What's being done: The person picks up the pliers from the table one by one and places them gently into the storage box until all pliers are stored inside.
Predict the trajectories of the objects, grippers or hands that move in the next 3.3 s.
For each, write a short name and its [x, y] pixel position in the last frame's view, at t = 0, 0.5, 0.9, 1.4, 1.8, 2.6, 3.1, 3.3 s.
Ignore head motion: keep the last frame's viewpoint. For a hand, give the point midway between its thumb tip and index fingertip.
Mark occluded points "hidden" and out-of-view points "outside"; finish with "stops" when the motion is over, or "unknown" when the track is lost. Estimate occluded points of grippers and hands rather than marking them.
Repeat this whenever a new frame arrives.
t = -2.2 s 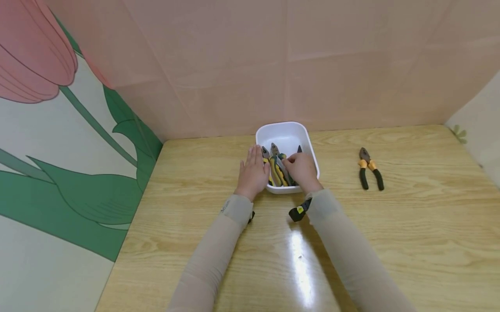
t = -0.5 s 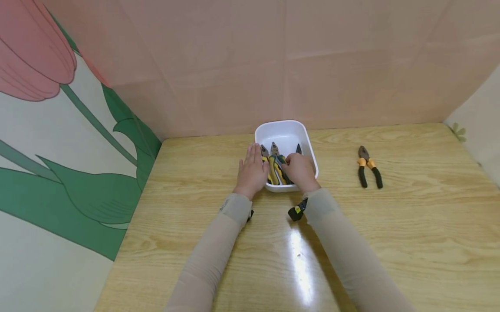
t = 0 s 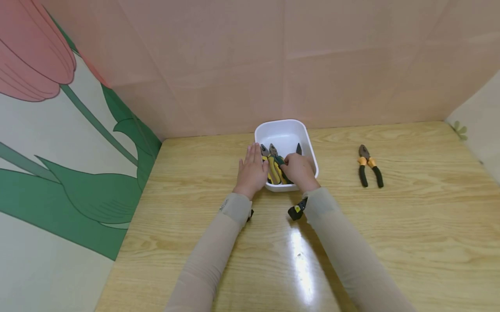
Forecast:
right hand: [293, 165] [293, 164] [292, 163] [292, 159] [292, 156] [294, 148] [309, 148] [316, 147]

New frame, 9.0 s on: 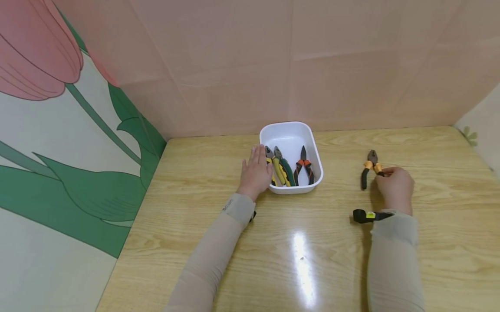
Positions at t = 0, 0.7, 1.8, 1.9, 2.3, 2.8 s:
right hand: [391, 175] [386, 175] [375, 173] stops

